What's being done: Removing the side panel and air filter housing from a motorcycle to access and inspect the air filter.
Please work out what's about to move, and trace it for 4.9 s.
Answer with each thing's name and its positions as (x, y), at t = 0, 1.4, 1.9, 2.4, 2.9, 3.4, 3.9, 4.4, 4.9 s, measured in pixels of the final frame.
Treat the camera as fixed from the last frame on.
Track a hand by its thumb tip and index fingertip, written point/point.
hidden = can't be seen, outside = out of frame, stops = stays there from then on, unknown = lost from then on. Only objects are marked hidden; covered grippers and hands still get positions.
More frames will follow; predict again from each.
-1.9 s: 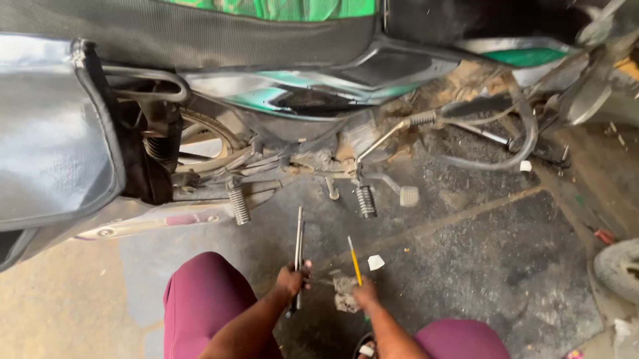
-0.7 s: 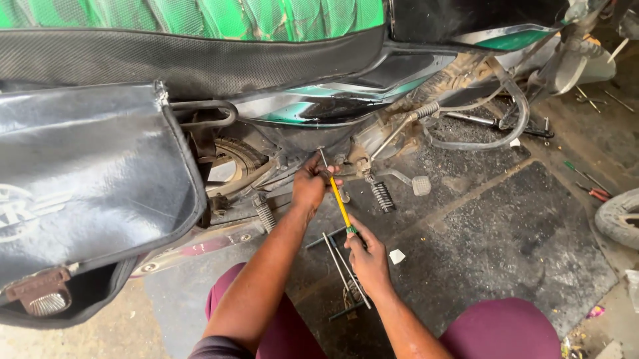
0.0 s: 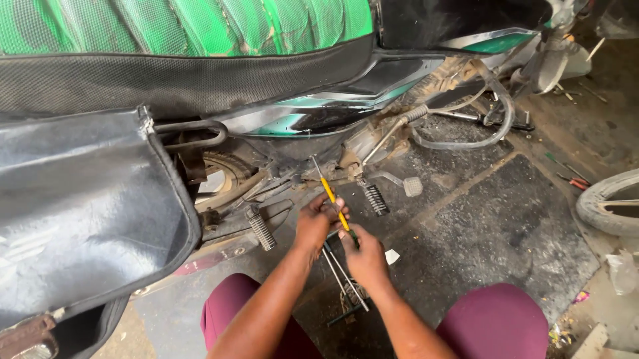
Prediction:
yellow screwdriver with green handle: (336, 207) (340, 219) (340, 218) (342, 223) (346, 224) (348, 223) (389, 256) (352, 301) (352, 301)
black and teal side panel: (319, 112) (319, 112) (319, 112) (319, 112) (319, 112) (319, 112) (319, 112) (346, 124) (334, 129)
left hand: (339, 202)/(337, 193) (333, 198)/(327, 179) (338, 196)/(331, 190) (329, 200)/(334, 185) (337, 197)/(336, 189) (337, 193)/(343, 181) (305, 157)/(320, 158) (304, 172)/(305, 171) (306, 179)/(307, 181)
right hand: (343, 235)/(344, 231) (352, 257)/(352, 241) (348, 254)/(359, 235) (363, 252)/(366, 234) (372, 254)/(361, 243) (373, 258)/(360, 248) (400, 291)/(402, 274) (373, 259)/(387, 253) (398, 120)/(408, 103)

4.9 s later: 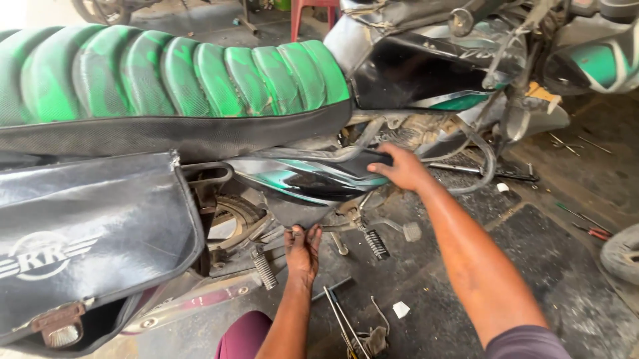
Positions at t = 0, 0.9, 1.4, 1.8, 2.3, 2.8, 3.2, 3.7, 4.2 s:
black and teal side panel: (308, 179) (428, 298) (434, 297) (426, 274) stops
thick T-handle socket wrench: (339, 321) (339, 321) (339, 321) (321, 321) (315, 334) (351, 320) (362, 287) (362, 227) (341, 171)
dirty beige rag: (371, 342) (371, 342) (371, 342) (371, 342) (370, 323) (379, 325) stops
left hand: (296, 226)/(296, 228) (397, 336)/(392, 335) (334, 320)/(322, 329) (327, 327)/(320, 330) (321, 334)/(320, 338) (351, 323)/(352, 316) (366, 282)/(356, 281) (372, 221)/(368, 214) (342, 161)/(334, 146)
right hand: (369, 169)/(378, 154) (476, 318)/(475, 313) (464, 321)/(465, 322) (384, 325)/(378, 308) (393, 319)/(389, 306) (378, 340)/(371, 322) (386, 336)/(378, 318) (396, 304)/(377, 271) (357, 216)/(354, 196)

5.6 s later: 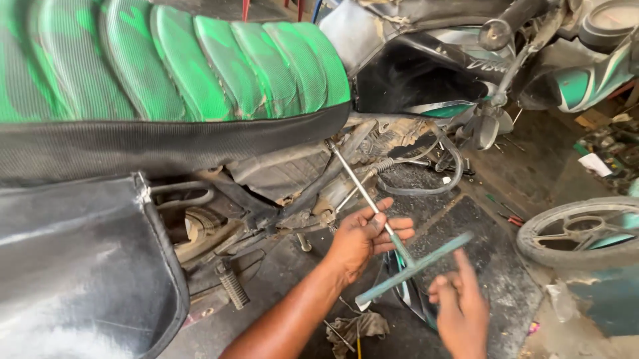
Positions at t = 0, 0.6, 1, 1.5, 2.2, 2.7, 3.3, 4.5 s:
thick T-handle socket wrench: (371, 203) (371, 205) (364, 206) (355, 204) (362, 204) (364, 203) (364, 198) (320, 325)
left hand: (382, 214)/(388, 201) (380, 210)/(381, 198) (366, 192)/(373, 196) (369, 189)/(375, 193) (365, 179)/(376, 196) (365, 176)/(379, 198) (363, 173)/(374, 188) (329, 324)/(339, 329)
right hand: (426, 285)/(424, 270) (417, 285)/(415, 258) (401, 286)/(392, 282) (393, 304)/(393, 274) (407, 290)/(405, 260) (398, 293)/(391, 265) (399, 289)/(391, 263) (312, 156)/(320, 150)

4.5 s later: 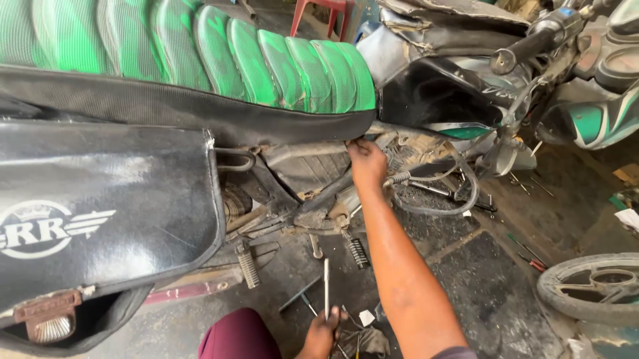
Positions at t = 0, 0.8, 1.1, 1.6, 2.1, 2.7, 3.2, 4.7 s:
thick T-handle socket wrench: (326, 309) (321, 320) (323, 318) (325, 320) (329, 321) (336, 327) (313, 314) (311, 215)
left hand: (335, 309)/(343, 317) (330, 314)/(336, 324) (331, 313)/(337, 324) (334, 315)/(339, 328) (338, 313)/(341, 327) (345, 320)/(345, 332) (321, 304)/(326, 317) (319, 211)/(302, 185)
right hand: (349, 145)/(357, 142) (352, 138)/(356, 138) (352, 139)/(355, 138) (357, 141)/(359, 139) (358, 139)/(359, 139) (363, 146)/(364, 144) (367, 208)/(371, 200) (319, 273)/(319, 241)

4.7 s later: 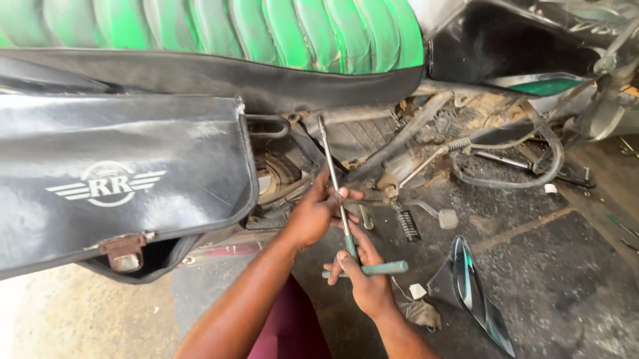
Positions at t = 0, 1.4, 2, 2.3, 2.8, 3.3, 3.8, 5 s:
thick T-handle socket wrench: (337, 194) (326, 184) (328, 186) (332, 184) (329, 188) (336, 192) (341, 198) (356, 240)
left hand: (344, 190)/(331, 163) (334, 203)/(350, 199) (337, 196)/(347, 186) (337, 193)/(349, 181) (337, 195)/(345, 184) (335, 193)/(345, 180) (336, 193)/(344, 180) (346, 269)/(354, 269)
right hand: (341, 254)/(345, 223) (359, 271)/(371, 235) (351, 287)/(350, 292) (350, 284)/(347, 281) (364, 279)/(392, 249) (369, 289)/(368, 283) (349, 304)/(349, 295) (397, 209)/(388, 194)

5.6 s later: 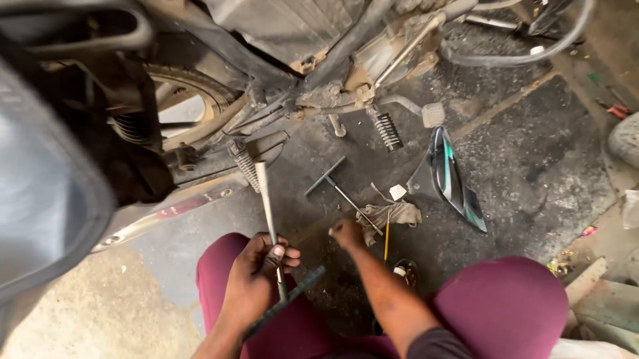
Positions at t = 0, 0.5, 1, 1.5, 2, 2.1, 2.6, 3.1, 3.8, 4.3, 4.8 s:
yellow screwdriver with green handle: (386, 247) (386, 247) (386, 247) (386, 247) (381, 255) (387, 246) (371, 181) (346, 142) (342, 144) (335, 137) (340, 142)
thick T-handle socket wrench: (273, 234) (296, 213) (368, 174) (351, 180) (316, 239) (299, 247) (282, 246) stops
left hand: (281, 249)/(286, 245) (308, 224)/(308, 217) (384, 184)/(378, 162) (362, 186)/(356, 175) (319, 242)/(314, 235) (303, 247)/(295, 243) (343, 147)/(340, 140) (325, 104)/(317, 101) (324, 101)/(322, 97) (336, 124)/(318, 95) (341, 116)/(318, 87)
right hand: (328, 231)/(335, 228) (372, 220)/(370, 205) (401, 249)/(378, 226) (383, 250)/(366, 234) (377, 263)/(382, 269) (382, 257)/(385, 259) (387, 216)/(387, 186) (359, 176)/(358, 148) (362, 160)/(340, 157) (341, 165)/(342, 151) (358, 163)/(334, 163)

